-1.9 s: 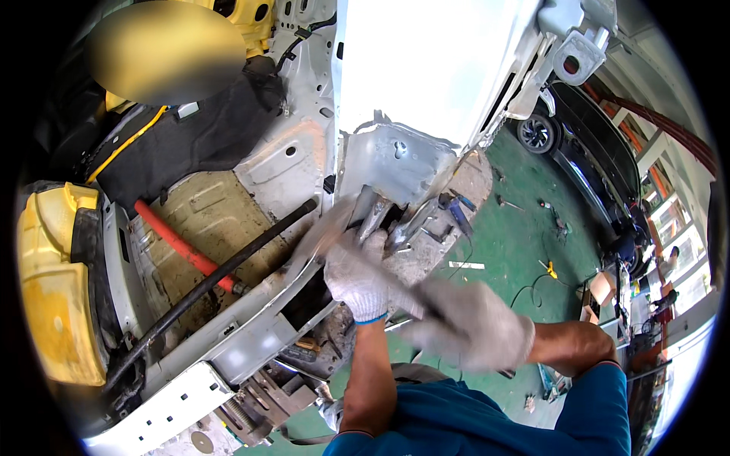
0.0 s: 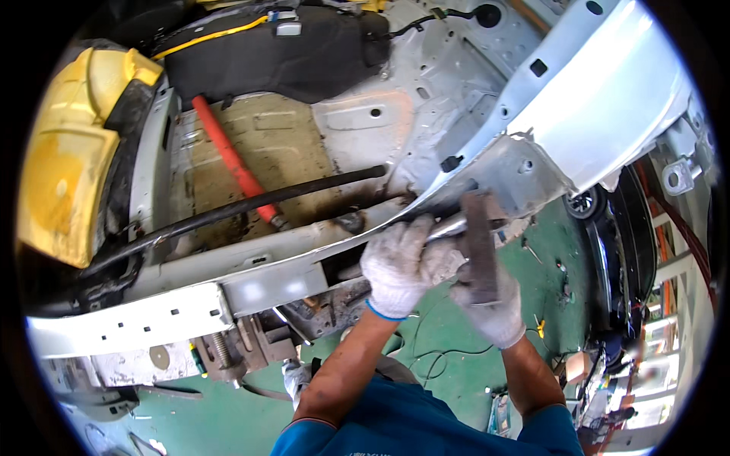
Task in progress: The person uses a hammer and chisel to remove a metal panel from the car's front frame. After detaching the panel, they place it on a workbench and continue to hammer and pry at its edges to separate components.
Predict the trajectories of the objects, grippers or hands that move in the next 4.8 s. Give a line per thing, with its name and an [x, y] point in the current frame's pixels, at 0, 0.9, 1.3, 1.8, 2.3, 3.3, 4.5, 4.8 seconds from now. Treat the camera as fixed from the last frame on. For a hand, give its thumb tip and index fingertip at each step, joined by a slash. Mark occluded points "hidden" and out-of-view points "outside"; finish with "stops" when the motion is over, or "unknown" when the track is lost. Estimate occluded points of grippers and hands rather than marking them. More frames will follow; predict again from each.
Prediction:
steel hammer: [481, 256] [628, 324] [588, 333] [489, 271] [473, 245] [387, 334] [472, 243] [466, 255]
wide-bladed steel chisel: [448, 226] [409, 272] [416, 242] [417, 232] [407, 240] [414, 234] [407, 236] [404, 234]
left hand: [450, 243]/[428, 219] [362, 304]/[352, 294] [389, 282]/[371, 278] [390, 266]/[376, 264] [392, 271]/[381, 265] [390, 268]/[382, 261] [394, 268]/[385, 261] [387, 271]/[380, 265]
right hand: [458, 291]/[466, 267] [559, 292]/[577, 283] [527, 314]/[536, 309] [494, 315]/[496, 301] [479, 293]/[494, 284] [448, 359]/[458, 317] [475, 272]/[483, 268] [464, 287]/[470, 280]

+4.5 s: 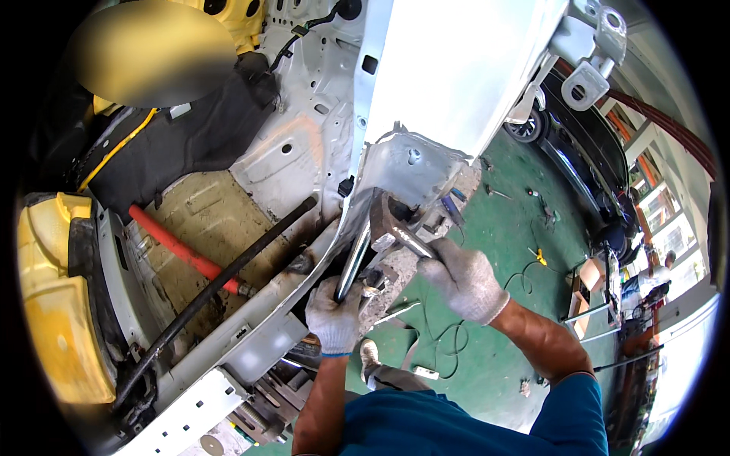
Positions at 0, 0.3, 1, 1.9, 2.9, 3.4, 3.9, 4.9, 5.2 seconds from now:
steel hammer: [408, 239] [404, 255] [391, 274] [470, 269] [423, 235] [402, 345] [412, 241] [413, 237] [390, 335]
wide-bladed steel chisel: [356, 253] [354, 251] [357, 249] [402, 253] [400, 261] [397, 243] [395, 257] [390, 256] [390, 241]
left hand: [357, 286]/[347, 283] [354, 290]/[346, 287] [356, 288]/[344, 284] [395, 295]/[382, 291] [408, 289]/[396, 289] [399, 282]/[384, 278] [400, 286]/[388, 280] [402, 281]/[391, 282] [391, 283]/[386, 281]
right hand: [421, 265]/[431, 255] [412, 287]/[420, 274] [402, 314]/[417, 286] [466, 300]/[474, 276] [446, 263]/[453, 243] [413, 327]/[430, 299] [423, 272]/[441, 264] [419, 290]/[424, 281] [411, 348]/[413, 311]

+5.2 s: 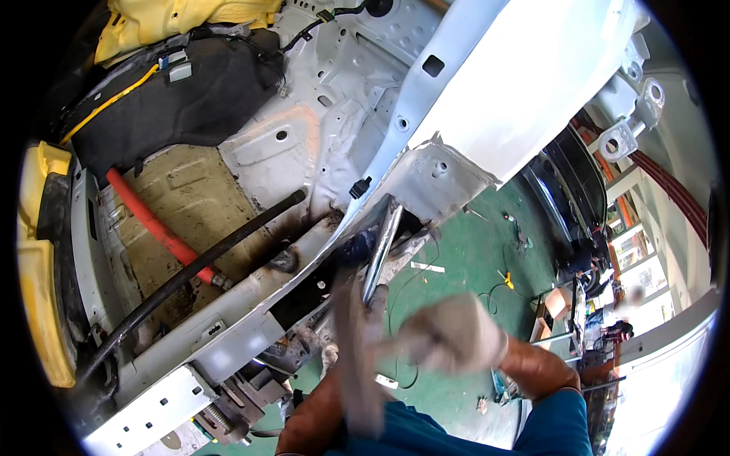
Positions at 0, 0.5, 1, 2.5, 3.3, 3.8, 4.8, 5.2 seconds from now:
steel hammer: [386, 349] [400, 267] [410, 254] [399, 258] [378, 336] [398, 314] [389, 331] [407, 296]
wide-bladed steel chisel: [381, 249] [382, 254] [373, 265] [369, 265] [372, 252] [381, 246] [373, 254] [387, 248]
left hand: [377, 292]/[372, 289] [381, 289]/[371, 290] [379, 287]/[370, 289] [378, 287]/[365, 287] [374, 288]/[364, 290] [372, 297]/[359, 280] [364, 295]/[346, 276] [374, 296]/[361, 286]
right hand: [409, 364]/[411, 326] [411, 309]/[419, 305] [421, 285]/[431, 279] [412, 291]/[421, 285] [407, 327]/[414, 308] [419, 342]/[422, 323] [417, 361]/[420, 333] [427, 329]/[432, 313]

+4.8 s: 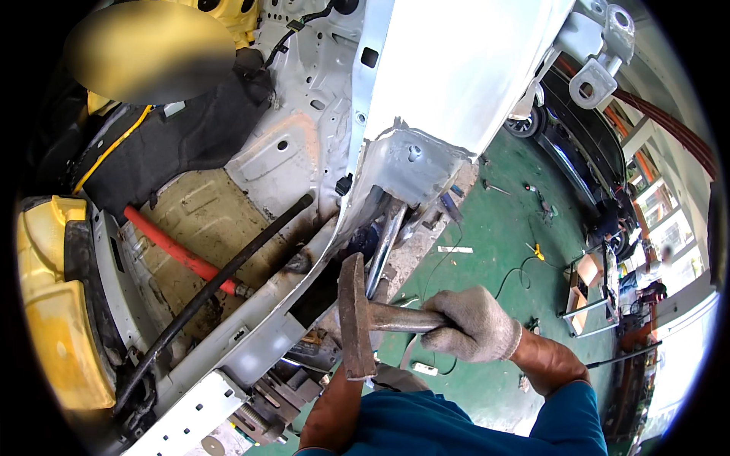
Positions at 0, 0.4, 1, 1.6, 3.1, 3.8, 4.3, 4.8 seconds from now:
steel hammer: [394, 318] [412, 283] [397, 271] [407, 254] [398, 294] [376, 307] [391, 273] [400, 245]
wide-bladed steel chisel: [384, 245] [394, 237] [387, 245] [374, 263] [361, 250] [358, 256] [357, 251] [351, 261]
left hand: [381, 286]/[360, 269] [387, 286]/[373, 277] [383, 283]/[372, 284] [381, 288]/[370, 277] [365, 298]/[356, 292] [364, 296]/[356, 295] [364, 301]/[352, 297] [362, 302]/[351, 300]
right hand: [422, 345]/[427, 318] [433, 313]/[440, 296] [421, 304]/[432, 296] [433, 285]/[440, 275] [433, 314]/[443, 293] [422, 313]/[436, 294] [428, 301]/[443, 282] [432, 269]/[447, 256]

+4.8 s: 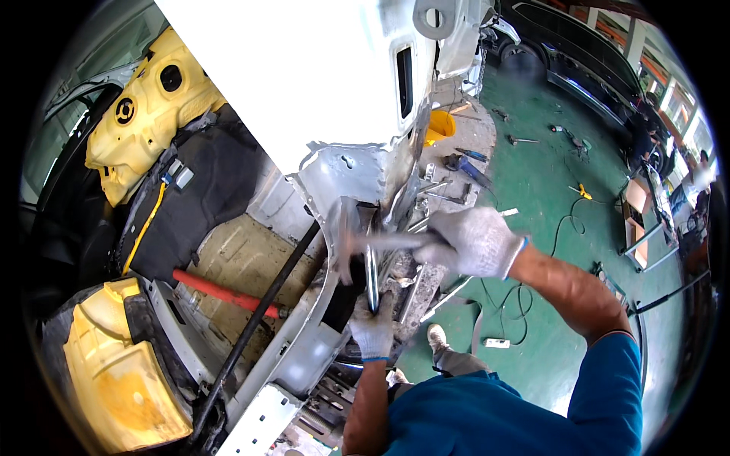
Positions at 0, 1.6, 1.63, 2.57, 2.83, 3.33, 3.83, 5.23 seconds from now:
steel hammer: [386, 242] [385, 270] [396, 253] [417, 279] [413, 254] [404, 249] [381, 302] [387, 320]
wide-bladed steel chisel: [371, 263] [371, 260] [373, 262] [391, 250] [394, 255] [393, 262] [389, 250] [386, 249]
left hand: [390, 298]/[381, 299] [384, 304]/[371, 297] [387, 302]/[375, 296] [402, 283]/[395, 278] [402, 277]/[395, 279] [402, 276]/[396, 283] [402, 277]/[395, 282] [404, 278]/[397, 276]
right hand: [419, 256]/[439, 238] [422, 290]/[441, 268] [425, 289]/[442, 267] [452, 297]/[461, 271] [448, 276]/[462, 253] [438, 278]/[455, 256] [424, 305]/[440, 279] [427, 315]/[437, 292]

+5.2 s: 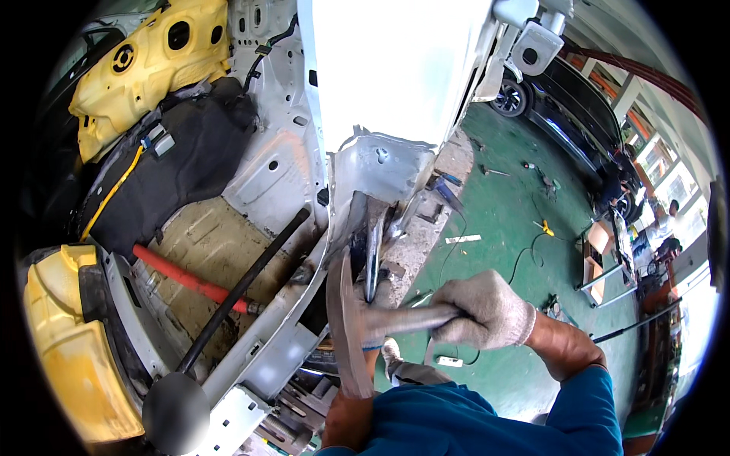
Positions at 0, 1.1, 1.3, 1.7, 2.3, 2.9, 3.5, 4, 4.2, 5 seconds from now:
steel hammer: [390, 323] [404, 258] [372, 335] [403, 299] [404, 250] [393, 289] [406, 330] [404, 371] [412, 367] [466, 323]
wide-bladed steel chisel: [373, 253] [373, 257] [361, 250] [378, 249] [376, 262] [369, 254] [355, 275] [335, 306] [332, 311] [360, 380]
left hand: [389, 284]/[380, 281] [388, 291]/[374, 287] [385, 287]/[371, 285] [380, 296]/[370, 282] [387, 282]/[379, 294] [383, 283]/[377, 289] [366, 308]/[362, 299] [361, 336]/[358, 340] [363, 342]/[359, 347] [381, 406]/[373, 421]
right hand: [435, 319]/[440, 297] [428, 303]/[436, 291] [419, 344]/[429, 318] [435, 324]/[441, 305] [430, 289]/[439, 283] [429, 323]/[437, 304] [432, 352]/[432, 338] [426, 390]/[427, 382] [433, 386]/[433, 379] [474, 341]/[474, 341]

